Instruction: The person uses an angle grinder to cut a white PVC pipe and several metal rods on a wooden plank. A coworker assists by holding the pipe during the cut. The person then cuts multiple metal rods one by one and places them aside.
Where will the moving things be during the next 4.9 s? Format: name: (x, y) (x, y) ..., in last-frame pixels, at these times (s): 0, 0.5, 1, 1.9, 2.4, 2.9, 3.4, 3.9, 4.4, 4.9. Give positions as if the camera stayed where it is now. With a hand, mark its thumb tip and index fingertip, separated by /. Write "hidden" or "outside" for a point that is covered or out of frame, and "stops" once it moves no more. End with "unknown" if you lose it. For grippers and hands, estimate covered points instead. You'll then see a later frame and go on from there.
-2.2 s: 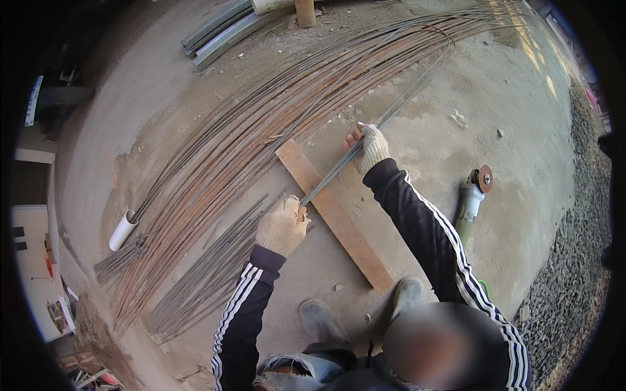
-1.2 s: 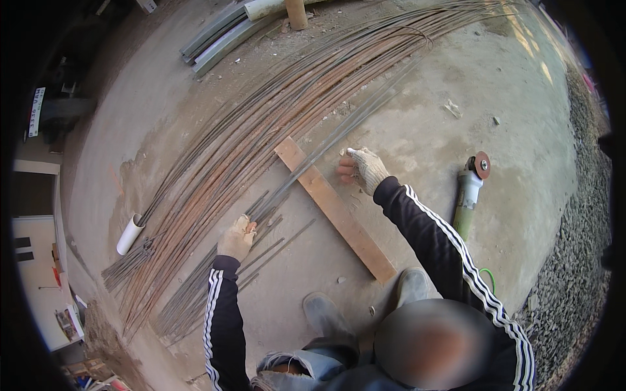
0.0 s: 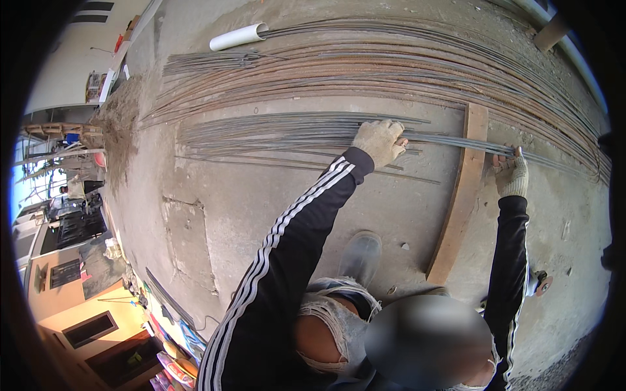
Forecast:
bunch of thin gray metal rods: (460, 143) (459, 154) (453, 158) (448, 167) (439, 164) (443, 165) (440, 167) (454, 173) (454, 177) (461, 177)
left hand: (405, 144)/(397, 132) (399, 156)/(388, 144) (389, 176)/(376, 167) (364, 174)/(366, 166) (371, 169)/(372, 162) (384, 181)/(382, 175) (339, 168)/(330, 162) (243, 145)/(235, 144) (339, 67)/(328, 65) (413, 175)/(417, 162)
right hand: (519, 150)/(513, 145) (525, 155)/(519, 156) (535, 163)/(525, 162) (519, 175)/(514, 172) (512, 175)/(510, 175) (512, 175)/(508, 174) (524, 195)/(511, 186) (523, 211)/(513, 205) (516, 213)/(509, 208) (531, 178)/(524, 175)

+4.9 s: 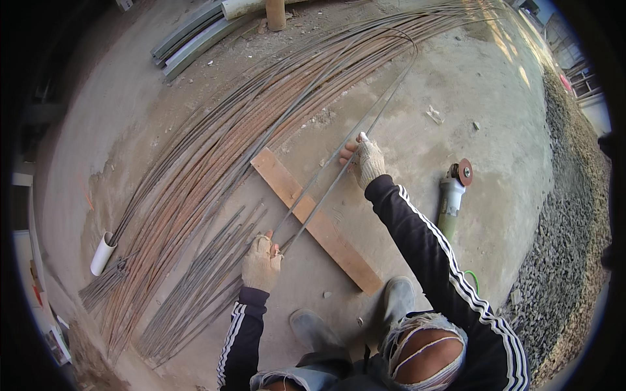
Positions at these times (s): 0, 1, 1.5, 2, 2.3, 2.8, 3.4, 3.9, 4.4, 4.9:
bunch of thin gray metal rods: (315, 200) (315, 204) (306, 215) (304, 215) (310, 201) (295, 217) (301, 216) (301, 216) (306, 218) (305, 212)
left hand: (276, 250)/(270, 238) (284, 260)/(273, 256) (257, 269)/(244, 266) (247, 281)/(233, 271) (213, 303)/(197, 307) (184, 318)/(185, 311) (184, 318)/(183, 312) (184, 319)/(182, 312) (183, 317)/(182, 316) (172, 318)/(173, 314)
right hand: (361, 134)/(356, 137) (367, 128)/(357, 133) (367, 156)/(360, 162) (370, 148)/(368, 152) (370, 144)/(369, 147) (369, 144)/(369, 146) (367, 149)/(367, 152) (369, 158)/(359, 162) (362, 168)/(356, 172) (361, 157)/(353, 164)

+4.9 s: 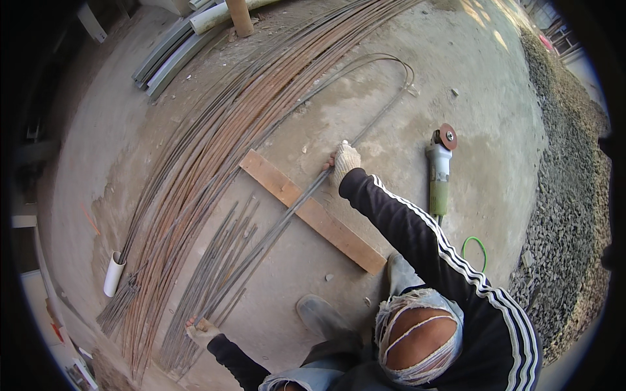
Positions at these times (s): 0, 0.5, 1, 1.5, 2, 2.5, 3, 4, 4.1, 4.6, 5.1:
green and silver angle grinder: (440, 168) (440, 168) (440, 168) (440, 168) (440, 168) (440, 168) (440, 168) (440, 167) (440, 167) (418, 161) (437, 166)
bunch of thin gray metal rods: (299, 202) (286, 212) (280, 230) (297, 248) (298, 253) (299, 251) (302, 241) (314, 215) (323, 213) stops
left hand: (186, 325)/(187, 321) (172, 344)/(171, 337) (170, 376)/(166, 371) (212, 377)/(214, 379) (213, 369)/(213, 372) (214, 360)/(207, 359) (290, 271)/(284, 265) (282, 276)/(273, 262) (283, 277)/(277, 259) (424, 160)/(411, 164) (438, 161)/(429, 164)
right hand: (344, 140)/(337, 147) (343, 133)/(337, 143) (328, 151)/(323, 163) (310, 202)/(304, 218) (304, 221)/(297, 238) (304, 222)/(298, 239) (298, 224)/(296, 235) (427, 185)/(443, 182) (427, 184)/(440, 180) (407, 198)/(421, 182) (433, 180)/(421, 175)

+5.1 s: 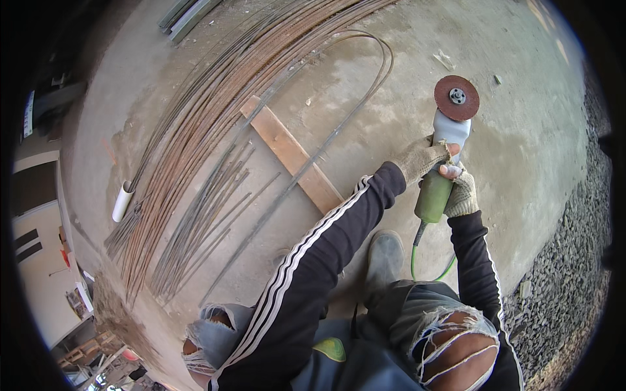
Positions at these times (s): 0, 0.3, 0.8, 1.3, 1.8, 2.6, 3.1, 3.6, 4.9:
green and silver angle grinder: (446, 149) (463, 135) (459, 133) (461, 128) (452, 133) (385, 138) stops
left hand: (454, 145)/(446, 147) (426, 191)/(426, 156) (430, 198)/(426, 154) (331, 172)/(349, 151) (249, 233)/(241, 207) (281, 215)/(277, 209) (280, 215)/(276, 211) (280, 214)/(275, 209) (284, 211)/(279, 203)
right hand: (443, 165)/(432, 156) (457, 134)/(448, 135) (454, 130)/(444, 132) (443, 133)/(452, 125) (436, 154)/(445, 138) (390, 163)/(400, 136) (389, 160)/(400, 134) (388, 162)/(400, 137) (392, 161)/(401, 140)

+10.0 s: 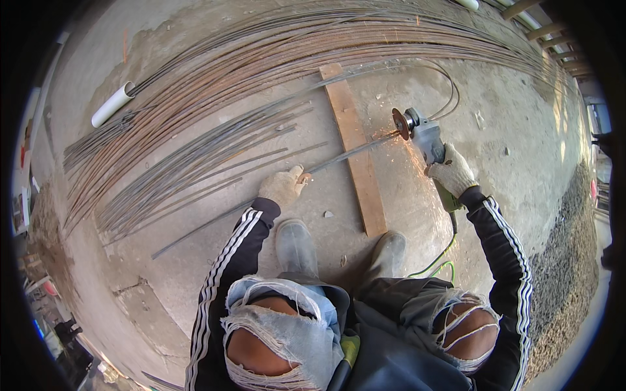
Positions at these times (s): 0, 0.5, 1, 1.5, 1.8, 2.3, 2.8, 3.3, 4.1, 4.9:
green and silver angle grinder: (430, 149) (431, 148) (431, 152) (430, 150) (433, 155) (430, 157) (453, 164) (458, 140) (456, 174) (463, 178)
bunch of thin gray metal rods: (342, 156) (343, 156) (343, 157) (343, 156) (345, 156) (343, 156) (346, 154) (369, 148) (369, 148) (332, 156)
left hand: (304, 180)/(297, 169) (303, 181)/(297, 170) (304, 181)/(297, 170) (304, 180)/(297, 170) (305, 179)/(296, 173) (304, 179)/(296, 172) (303, 179)/(294, 164) (432, 191)/(427, 183) (371, 182)/(369, 157) (298, 182)/(295, 176)
right hand: (427, 171)/(438, 157) (429, 171)/(439, 158) (429, 176)/(441, 162) (429, 174)/(440, 160) (430, 180)/(441, 164) (427, 178)/(438, 165) (440, 178)/(450, 170) (445, 143)/(452, 142) (451, 180)/(459, 170) (466, 182)/(464, 176)

